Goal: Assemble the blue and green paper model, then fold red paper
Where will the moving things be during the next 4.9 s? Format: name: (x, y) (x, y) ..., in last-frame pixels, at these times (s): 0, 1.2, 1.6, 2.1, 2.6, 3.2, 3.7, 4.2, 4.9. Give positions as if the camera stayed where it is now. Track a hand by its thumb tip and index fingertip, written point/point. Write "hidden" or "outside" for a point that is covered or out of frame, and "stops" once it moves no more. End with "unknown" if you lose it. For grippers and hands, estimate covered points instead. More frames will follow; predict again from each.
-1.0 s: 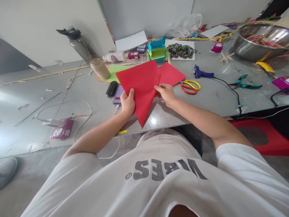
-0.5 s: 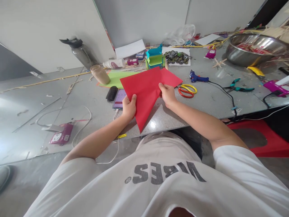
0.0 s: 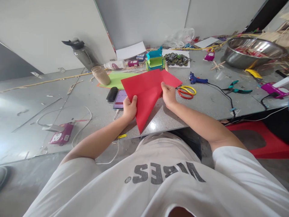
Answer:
red paper sheet: (145, 93) (145, 92) (143, 92) (143, 90) (142, 90) (141, 86) (140, 84) (147, 89) (138, 86)
left hand: (137, 93)/(136, 96) (136, 92)/(135, 96) (135, 92)/(134, 95) (135, 93)/(135, 94) (133, 93)/(134, 94) (131, 92)/(132, 93) (133, 93)/(133, 92) (139, 95)/(136, 91) (129, 90)/(124, 88)
right hand: (157, 77)/(163, 92) (155, 80)/(160, 91) (149, 93)/(153, 93) (155, 79)/(157, 92) (148, 89)/(154, 95) (144, 91)/(154, 98) (145, 94)/(150, 97) (141, 99)/(147, 94) (138, 114)/(141, 98)

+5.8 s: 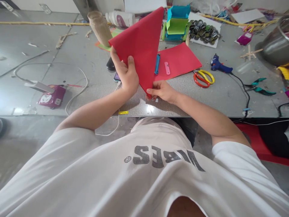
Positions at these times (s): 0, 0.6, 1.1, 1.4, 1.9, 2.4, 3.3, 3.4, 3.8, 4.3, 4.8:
red paper sheet: (142, 46) (142, 47) (143, 45) (146, 50) (148, 47) (149, 48) (126, 42) (125, 43) (125, 43) (121, 41) (122, 41)
left hand: (129, 51)/(113, 42) (129, 56)/(109, 42) (131, 55)/(110, 42) (141, 64)/(120, 47) (141, 59)/(121, 45) (149, 70)/(142, 66) unknown
right hand: (140, 94)/(147, 94) (142, 98)/(146, 97) (143, 98)/(147, 97) (144, 94)/(148, 95) (142, 88)/(149, 89) (145, 92)/(151, 91) (148, 81)/(154, 85) (148, 81)/(154, 85) (148, 83)/(156, 84) (148, 81)/(158, 85) (149, 76)/(157, 82)

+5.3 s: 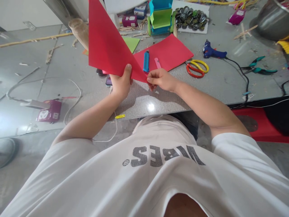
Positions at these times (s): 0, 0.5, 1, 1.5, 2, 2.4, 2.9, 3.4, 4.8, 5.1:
red paper sheet: (107, 46) (110, 48) (108, 45) (104, 42) (113, 48) (118, 52) (119, 51) (119, 47) (124, 43) (131, 41)
left hand: (130, 58)/(120, 67) (133, 58)/(119, 65) (131, 57)/(117, 64) (127, 54)/(116, 63) (132, 61)/(121, 67) (136, 63)/(122, 69) (136, 64)/(124, 69) unknown
right hand: (140, 80)/(149, 82) (140, 82)/(149, 83) (141, 86)/(149, 85) (143, 85)/(151, 87) (139, 83)/(149, 85) (137, 79)/(150, 87) (138, 79)/(149, 84) (140, 81)/(149, 83) (140, 82)/(149, 82) (140, 84)/(149, 84)

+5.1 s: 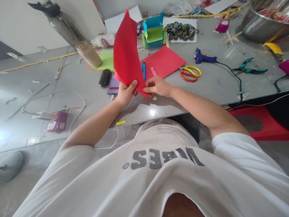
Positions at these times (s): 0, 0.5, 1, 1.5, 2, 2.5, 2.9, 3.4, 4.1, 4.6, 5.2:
red paper sheet: (128, 56) (132, 58) (138, 59) (134, 61) (127, 53) (120, 55) (132, 62) (138, 68) (145, 75) (144, 75) (144, 72)
left hand: (137, 80)/(131, 87) (140, 82)/(133, 89) (143, 85)/(137, 91) (145, 86)/(136, 90) (140, 81)/(132, 89) (130, 75)/(127, 81) (134, 79)/(132, 84) unknown
right hand: (138, 91)/(147, 91) (137, 88)/(147, 90) (138, 96)/(143, 96) (138, 98)/(142, 96) (139, 96)/(146, 98) (139, 96)/(146, 94) (136, 90)/(142, 91) unknown

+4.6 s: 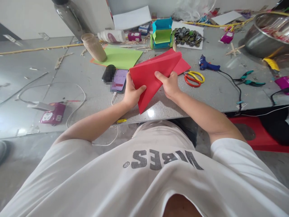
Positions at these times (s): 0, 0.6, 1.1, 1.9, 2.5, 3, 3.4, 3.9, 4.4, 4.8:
red paper sheet: (149, 75) (150, 72) (148, 67) (155, 72) (169, 89) (167, 85) (167, 85) (165, 86) stops
left hand: (146, 86)/(137, 72) (140, 78)/(134, 69) (133, 73)/(129, 68) (139, 76)/(134, 66) (151, 101)/(156, 102) (151, 101)/(154, 100) (151, 102)/(156, 100) (151, 103)/(156, 98) stops
right hand: (152, 67)/(155, 72) (163, 59)/(160, 66) (147, 76)/(152, 78) (150, 91)/(155, 84) (170, 106)/(173, 88) (167, 103)/(179, 79) (172, 105)/(175, 87) (172, 107)/(167, 100) (170, 107)/(167, 102) (175, 111)/(174, 100)

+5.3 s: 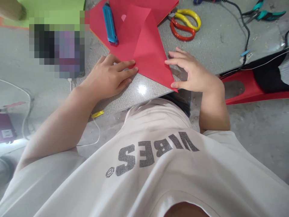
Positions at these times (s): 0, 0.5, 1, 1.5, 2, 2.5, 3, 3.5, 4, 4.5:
left hand: (131, 79)/(138, 71) (130, 81)/(138, 67) (130, 78)/(135, 67) (138, 86)/(140, 69) (146, 97)/(156, 81) (146, 97)/(155, 79) (149, 98)/(155, 78) stops
right hand: (166, 91)/(163, 67) (168, 81)/(161, 59) (172, 83)/(161, 56) (172, 83)/(161, 79) (171, 84)/(161, 79) (173, 84)/(161, 79) (172, 84)/(161, 78) (171, 84)/(161, 78) (172, 84)/(161, 79) (171, 83)/(160, 75)

